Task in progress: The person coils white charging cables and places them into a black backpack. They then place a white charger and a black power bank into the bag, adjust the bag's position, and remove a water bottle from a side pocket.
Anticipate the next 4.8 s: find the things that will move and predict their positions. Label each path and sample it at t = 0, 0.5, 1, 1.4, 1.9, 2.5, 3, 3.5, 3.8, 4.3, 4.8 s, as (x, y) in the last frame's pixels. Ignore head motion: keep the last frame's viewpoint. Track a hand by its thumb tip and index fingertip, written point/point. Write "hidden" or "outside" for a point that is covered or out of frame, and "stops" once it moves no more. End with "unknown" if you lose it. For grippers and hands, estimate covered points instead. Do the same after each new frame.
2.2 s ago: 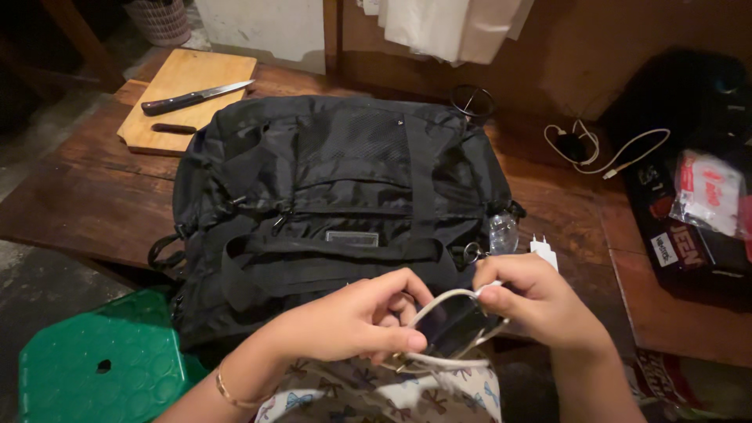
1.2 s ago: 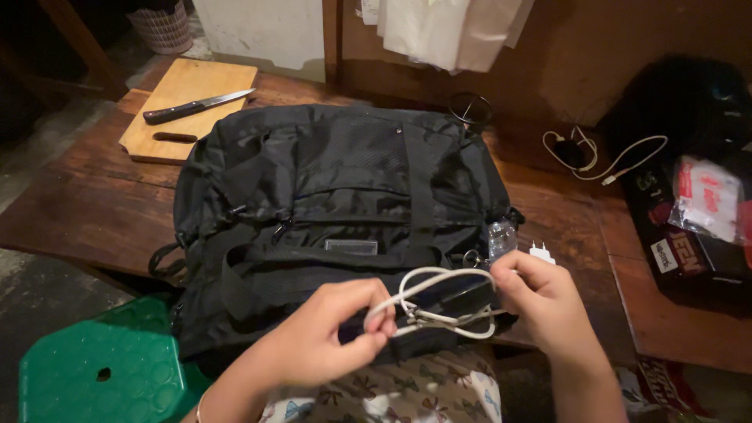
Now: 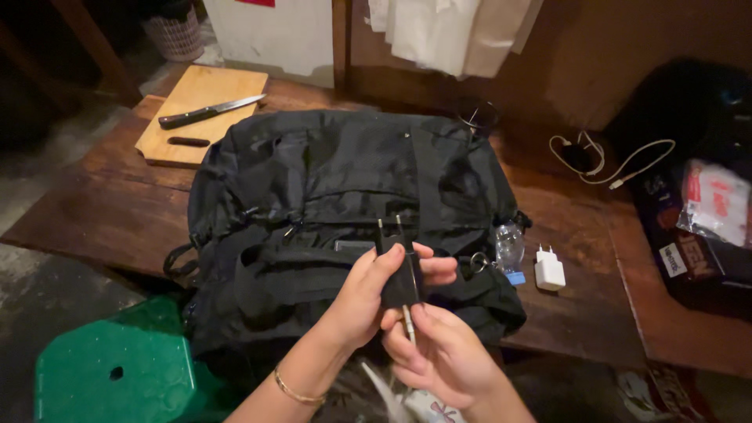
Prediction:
white charging cable: (399, 364) (383, 391) (389, 388) (417, 368) (529, 375) (528, 371) (431, 391) (396, 321) (462, 297) (416, 288) (415, 328)
black charger plug: (399, 273) (394, 264) (235, 179) (392, 244) (540, 293) (532, 270) (522, 270) stops
left hand: (395, 245)/(426, 252) (392, 241)/(413, 243) (212, 141)/(243, 142) (395, 222)/(418, 236) (442, 243)/(443, 231) (426, 268)/(427, 247) (445, 299)/(443, 291) (273, 184)/(263, 173) (430, 320)/(416, 289) (335, 242)/(344, 257) (404, 284)/(438, 259)
right hand: (420, 306)/(394, 324) (423, 299)/(414, 317) (430, 336)/(430, 364) (449, 289)/(423, 273) (552, 305)/(545, 315) (535, 283)/(545, 301) (442, 324)/(448, 301) (418, 349)/(412, 331) (480, 281)/(468, 283) (497, 291)/(479, 280) (484, 331)/(492, 266)

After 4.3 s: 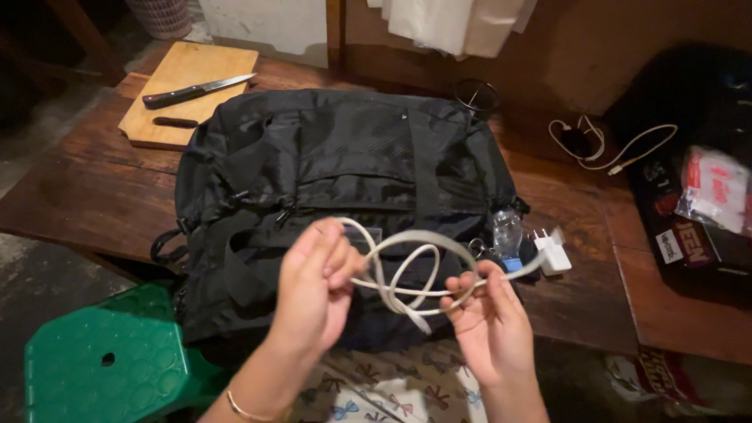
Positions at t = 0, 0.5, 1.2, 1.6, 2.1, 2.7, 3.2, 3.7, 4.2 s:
white charging cable: (414, 273) (413, 315) (397, 279) (446, 300) (495, 321) (431, 289) (425, 301) (439, 321) (433, 303)
left hand: (330, 226)/(339, 241) (403, 269)/(437, 243) (315, 238)/(303, 203) (393, 405)/(405, 364) (464, 343)/(479, 349) (428, 293)/(426, 285) (424, 305)/(405, 267) (438, 301)/(428, 292) (413, 265)/(420, 269)
right hand: (496, 276)/(477, 265) (483, 317)/(492, 251) (550, 267)/(504, 275) (573, 278)/(556, 278) (566, 290)/(550, 290) (474, 283)/(447, 271) (471, 281)/(457, 276) (450, 301)/(445, 300) (442, 312)/(439, 279)

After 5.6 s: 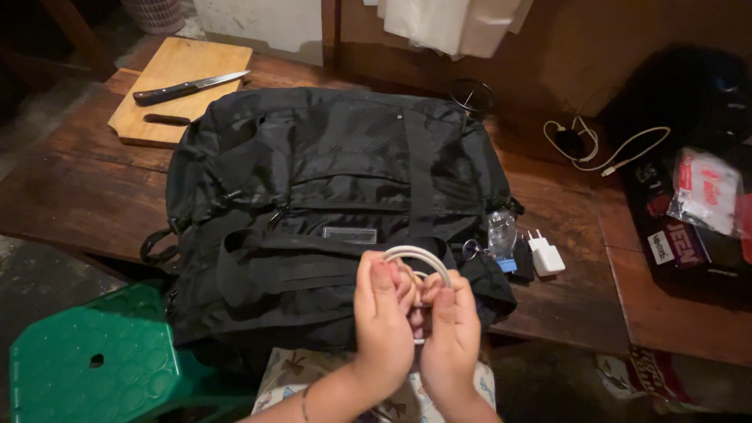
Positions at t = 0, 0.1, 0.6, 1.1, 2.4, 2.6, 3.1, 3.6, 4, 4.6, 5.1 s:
white charging cable: (416, 280) (412, 276) (422, 284) (428, 321) (441, 287) (443, 284) (415, 262) (415, 291) (425, 304) (420, 281) (418, 270)
left hand: (383, 261)/(405, 275) (375, 264)/(398, 272) (407, 260)/(417, 249) (450, 316)/(420, 300) (411, 252)/(412, 283) (408, 254)/(407, 286) (363, 240)/(379, 269) (387, 248)/(412, 274) (421, 264)/(406, 291) (398, 240)/(394, 273) (369, 225)/(383, 262)
right hand: (447, 291)/(428, 297) (444, 289)/(419, 295) (417, 305)/(440, 294) (426, 348)/(421, 321) (444, 289)/(443, 285) (443, 280)/(457, 274) (436, 290)/(434, 265) (441, 284)/(445, 293) (459, 277)/(445, 271) (468, 281)/(465, 266) (428, 299)/(427, 297)

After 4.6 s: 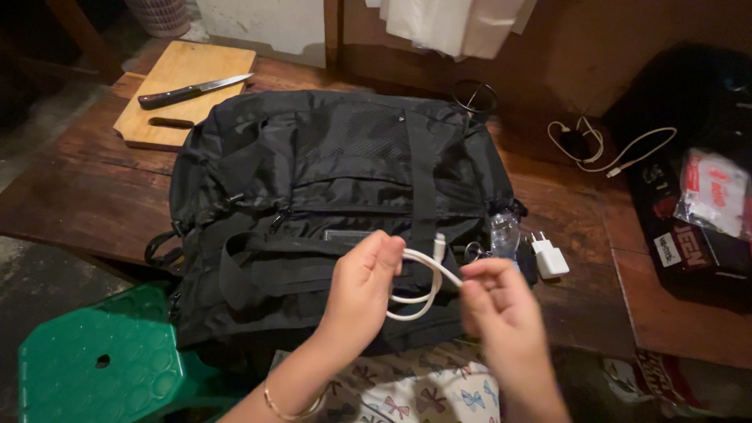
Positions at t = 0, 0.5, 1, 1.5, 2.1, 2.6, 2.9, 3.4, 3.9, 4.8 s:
white charging cable: (418, 282) (417, 271) (424, 276) (429, 326) (413, 272) (448, 278) (435, 289) (393, 252) (398, 263) (436, 274)
left hand: (396, 241)/(393, 274) (368, 226)/(382, 263) (398, 240)/(390, 240) (440, 308)/(425, 307) (365, 253)/(386, 264) (394, 245)/(433, 261) (426, 257)/(424, 281) (334, 239)/(362, 253) (334, 262)/(364, 269) (416, 248)/(413, 271)
right hand: (467, 282)/(464, 268) (426, 300)/(426, 298) (443, 285)/(438, 297) (448, 305)/(444, 310) (446, 288)/(433, 265) (487, 262)/(470, 261) (455, 267)/(446, 261) (425, 286)/(435, 261) (413, 307)/(397, 297) (461, 259)/(449, 257)

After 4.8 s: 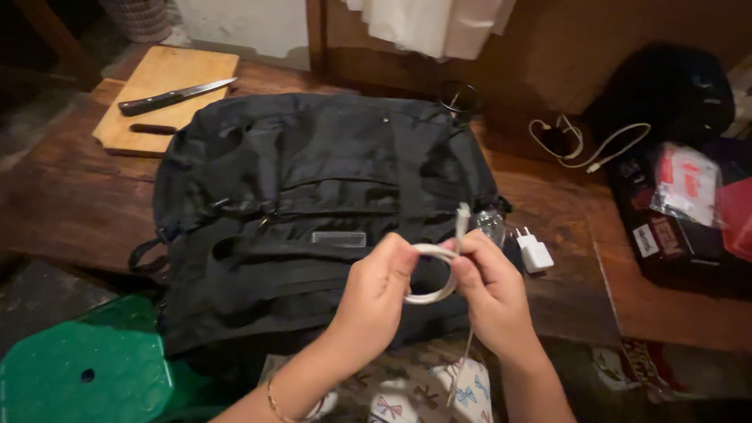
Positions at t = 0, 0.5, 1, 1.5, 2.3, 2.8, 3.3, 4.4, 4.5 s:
white charging cable: (431, 273) (450, 273) (431, 324) (443, 289) (406, 266) (419, 287) (408, 254) (376, 244) (384, 244)
left hand: (410, 248)/(408, 271) (456, 269)/(436, 230) (446, 287)/(426, 301) (398, 273)/(420, 299) (362, 250)/(379, 283) (400, 267)/(409, 260) (346, 223)/(365, 255) (315, 230)/(345, 259) (322, 230)/(351, 260)
right hand: (455, 258)/(443, 256) (466, 272)/(466, 268) (444, 305)/(439, 301) (461, 291)/(453, 291) (438, 288)/(433, 270) (439, 280)/(437, 269) (482, 264)/(483, 252) (428, 286)/(455, 263) (394, 304)/(394, 280)

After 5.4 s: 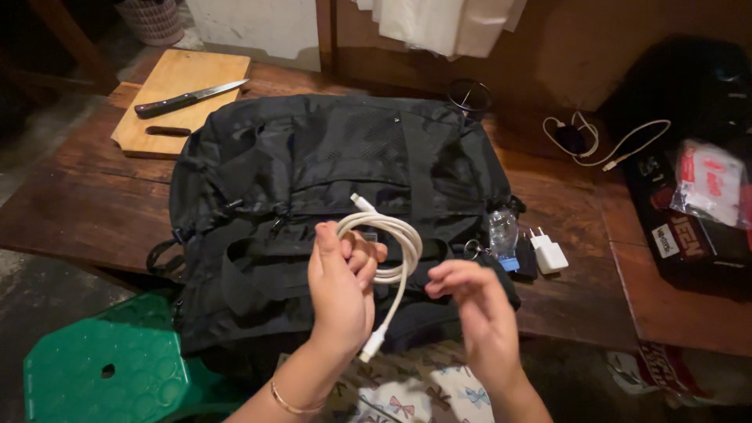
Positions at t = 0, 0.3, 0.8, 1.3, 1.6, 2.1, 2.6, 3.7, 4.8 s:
white charging cable: (382, 247) (394, 248) (405, 249) (405, 240) (412, 246) (412, 245) (416, 242) (408, 223) (352, 184)
left hand: (316, 225)/(347, 251) (338, 225)/(366, 252) (387, 225)/(380, 201) (387, 234)/(390, 225) (380, 229)/(393, 235) (389, 235)/(397, 232) (395, 224)/(404, 226) (399, 206)/(391, 206) (326, 167)/(334, 170)
right hand: (461, 300)/(449, 277) (442, 263)/(427, 239) (426, 248)/(418, 235) (444, 275)/(441, 262) (455, 265)/(457, 257) (436, 268)/(439, 248) (433, 263)/(445, 232) (428, 249)/(381, 235) (426, 213)/(433, 205)

